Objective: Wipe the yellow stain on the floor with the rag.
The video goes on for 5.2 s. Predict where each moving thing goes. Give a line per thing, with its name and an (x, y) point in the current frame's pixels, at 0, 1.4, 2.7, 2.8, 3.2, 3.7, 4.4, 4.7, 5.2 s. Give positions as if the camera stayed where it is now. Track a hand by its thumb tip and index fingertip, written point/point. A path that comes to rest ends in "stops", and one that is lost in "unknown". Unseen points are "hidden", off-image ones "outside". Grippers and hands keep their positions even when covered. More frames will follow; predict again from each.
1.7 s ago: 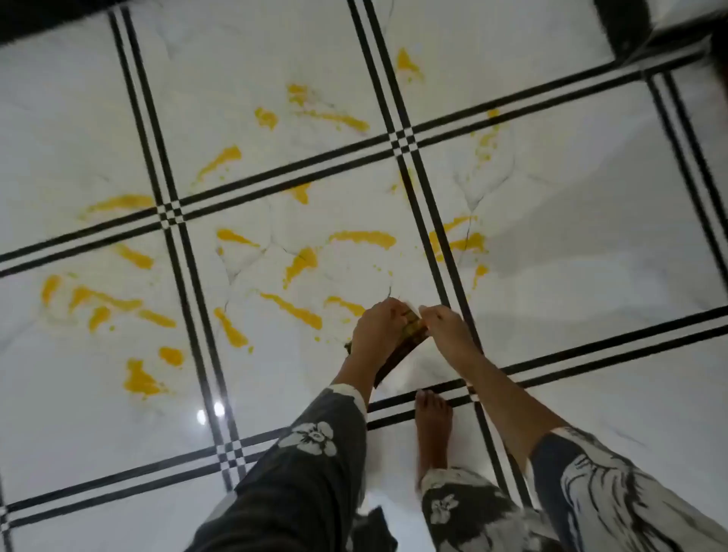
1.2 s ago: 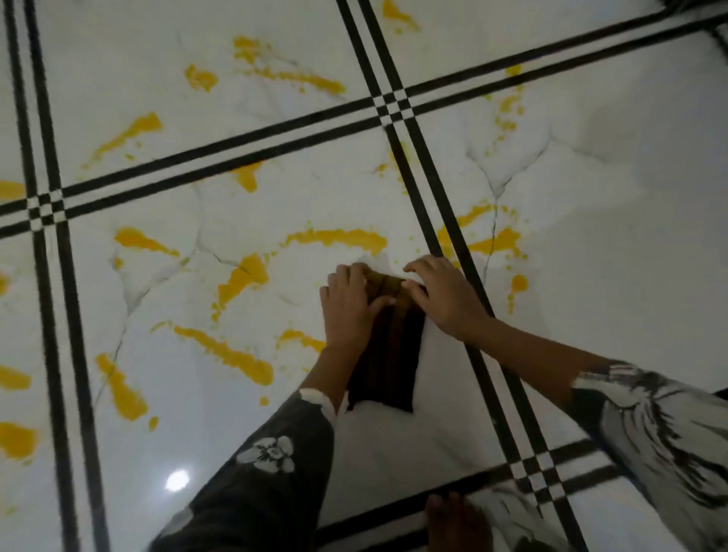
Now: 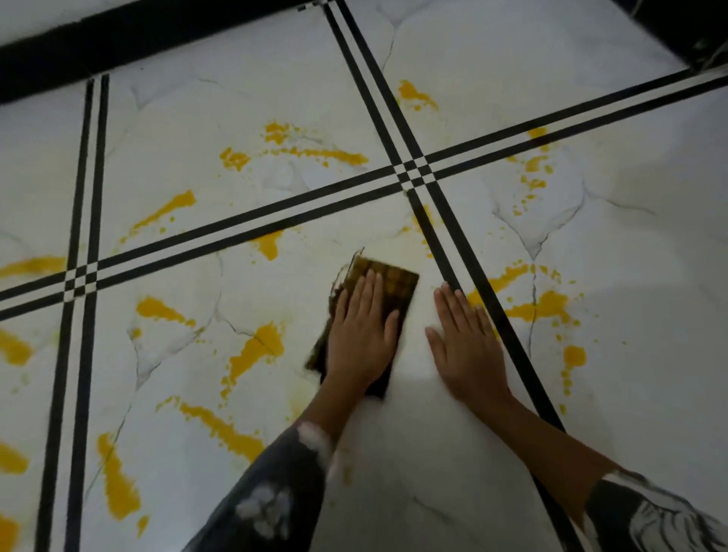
brown and black plaid rag: (364, 326) (516, 441) (469, 282) (441, 311) (461, 275) (496, 303) (592, 385) (566, 298) (455, 251)
left hand: (392, 312)/(372, 279) (566, 425)/(525, 382) (503, 265)/(484, 232) (473, 289)/(440, 258) (495, 261)/(473, 228) (539, 290)/(510, 252) (654, 381)/(614, 338) (613, 296)/(592, 255) (492, 239)/(472, 207)
right hand: (432, 325)/(443, 290) (619, 361)/(626, 328) (636, 330)/(638, 298) (634, 330)/(639, 300) (630, 330)/(641, 295) (676, 344)/(697, 312) outside outside (579, 266)/(592, 237)

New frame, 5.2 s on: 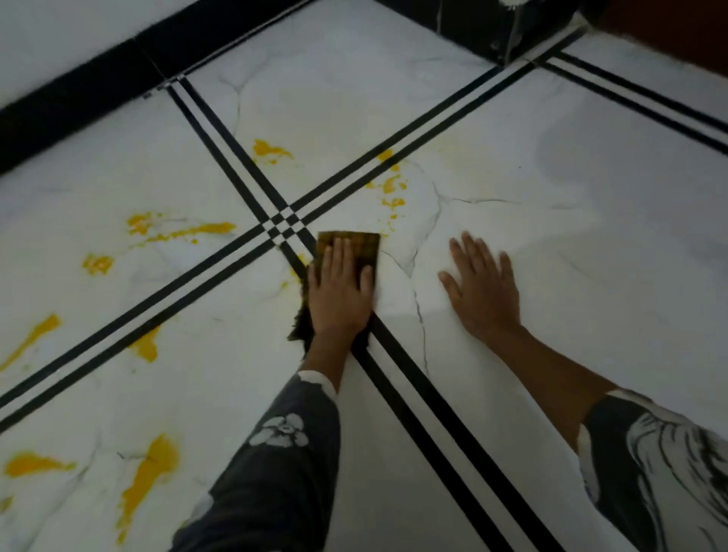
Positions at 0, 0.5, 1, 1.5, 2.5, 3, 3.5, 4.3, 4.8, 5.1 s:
brown and black plaid rag: (339, 290) (316, 283) (351, 301) (422, 361) (398, 271) (394, 270) (411, 203) (385, 180) (422, 177) (453, 155)
left hand: (366, 269)/(343, 242) (340, 259)/(317, 235) (388, 279)/(357, 249) (419, 313)/(428, 302) (328, 253)/(310, 231) (331, 255)/(307, 234) (329, 251)/(306, 230) (348, 194)/(325, 179) stops
right hand: (446, 272)/(456, 238) (444, 272)/(457, 237) (444, 272)/(458, 238) (474, 295)/(479, 263) (359, 259)/(371, 243) (363, 259)/(370, 237) (379, 193)/(385, 178) (354, 173)/(348, 157) (390, 167)/(393, 145) (423, 140)/(429, 120)

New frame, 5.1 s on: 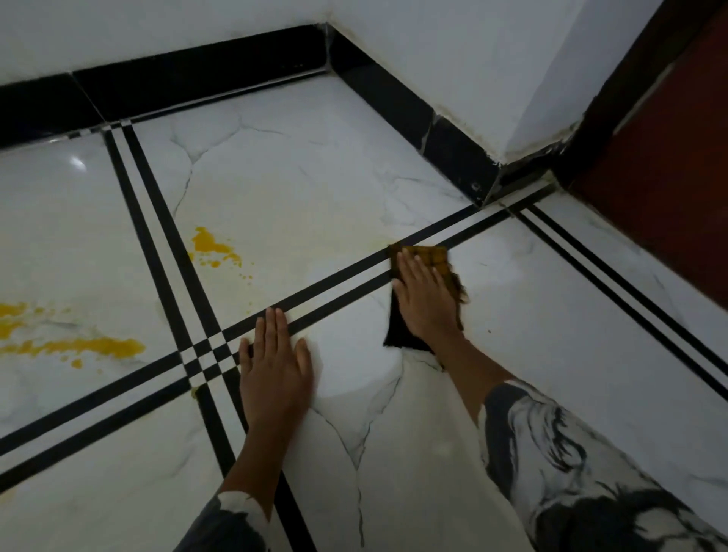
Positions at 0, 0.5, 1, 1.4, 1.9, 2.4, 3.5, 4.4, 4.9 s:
brown and black plaid rag: (423, 298) (415, 310) (406, 327) (365, 339) (345, 384) (275, 398) (257, 299) (238, 237) (248, 268)
left hand: (300, 341)/(275, 308) (301, 340)/(274, 309) (301, 341)/(277, 309) (299, 341)/(275, 310) (261, 325)/(254, 305) (118, 404)/(64, 399) (177, 274)/(148, 254) stops
right hand: (393, 278)/(403, 252) (388, 286)/(399, 260) (373, 312)/(377, 280) (327, 325)/(333, 297) (310, 361)/(322, 342) (225, 399)/(234, 363) (215, 292)/(221, 261) (201, 224)/(210, 200) (211, 260)/(218, 238)

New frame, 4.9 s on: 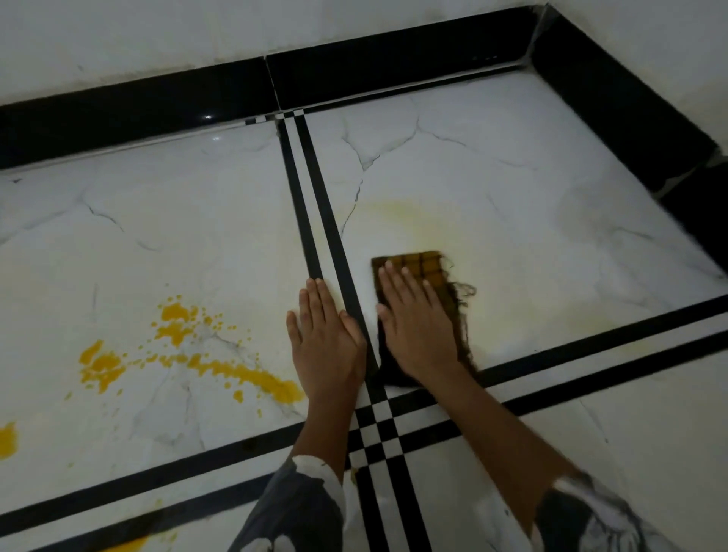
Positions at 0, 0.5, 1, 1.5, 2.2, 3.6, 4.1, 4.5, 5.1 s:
brown and black plaid rag: (419, 319) (443, 243) (532, 317) (466, 445) (494, 391) outside outside outside (277, 422)
left hand: (342, 313)/(315, 278) (341, 313)/(316, 277) (338, 311)/(312, 279) (452, 354)/(424, 309) (560, 389)/(536, 329) outside outside/(331, 536) (318, 510)/(277, 443) (306, 390)/(284, 340)
right hand: (383, 303)/(387, 271) (418, 219)/(428, 193) (510, 284)/(539, 261) (482, 383)/(488, 341) (631, 386)/(663, 349) (526, 532)/(535, 451) outside/(383, 443) (334, 478)/(360, 386) (322, 375)/(346, 311)

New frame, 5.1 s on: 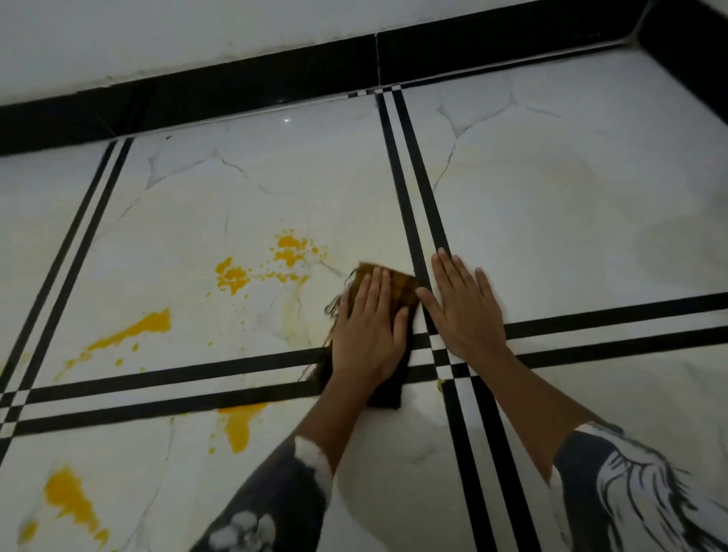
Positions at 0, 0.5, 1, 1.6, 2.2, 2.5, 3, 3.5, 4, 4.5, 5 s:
brown and black plaid rag: (373, 333) (345, 318) (335, 278) (299, 266) (275, 268) (245, 321) (196, 282) (357, 199) (237, 291) (282, 364) (327, 450)
left hand: (404, 306)/(382, 268) (371, 288)/(350, 259) (359, 249)/(339, 225) (328, 245)/(302, 218) (294, 244)/(274, 222) (267, 289)/(243, 265) (208, 253)/(180, 245) (384, 185)/(378, 161) (263, 271)/(253, 244) (300, 336)/(280, 306) (354, 412)/(330, 371)
right hand: (422, 291)/(438, 251) (395, 253)/(408, 231) (373, 253)/(380, 222) (375, 253)/(382, 222) (374, 255)/(381, 222) (372, 255)/(381, 222) (372, 256)/(381, 223) (373, 245)/(396, 211) (367, 247)/(387, 211) (359, 312)/(370, 279) (374, 365)/(376, 326)

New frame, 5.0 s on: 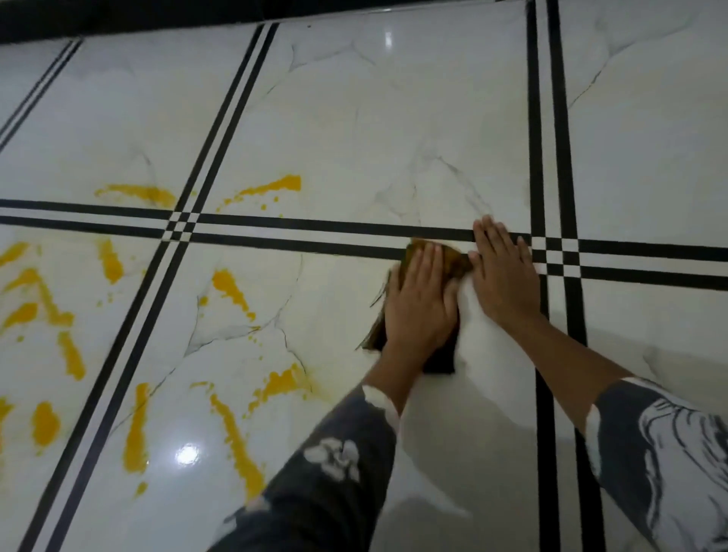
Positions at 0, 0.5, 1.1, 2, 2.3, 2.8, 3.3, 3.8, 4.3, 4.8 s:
brown and black plaid rag: (419, 305) (429, 375) (392, 511) (307, 463) (260, 445) (231, 461) (235, 446) (293, 415) (297, 440) (276, 458)
left hand: (451, 280)/(433, 247) (463, 342)/(437, 309) (430, 469)/(412, 423) (326, 429)/(310, 390) (272, 412)/(243, 381) (240, 425)/(211, 398) (271, 421)/(229, 380) (253, 404)/(288, 383) (192, 486)/(180, 433) (195, 480)/(180, 433)
right hand: (473, 250)/(482, 220) (473, 250)/(480, 224) (349, 328)/(364, 297) (344, 376)/(353, 335) (345, 376)/(351, 334) (344, 377)/(350, 333) (344, 375)/(350, 332) (358, 391)/(369, 341) (259, 434)/(295, 393) (240, 458)/(256, 411)

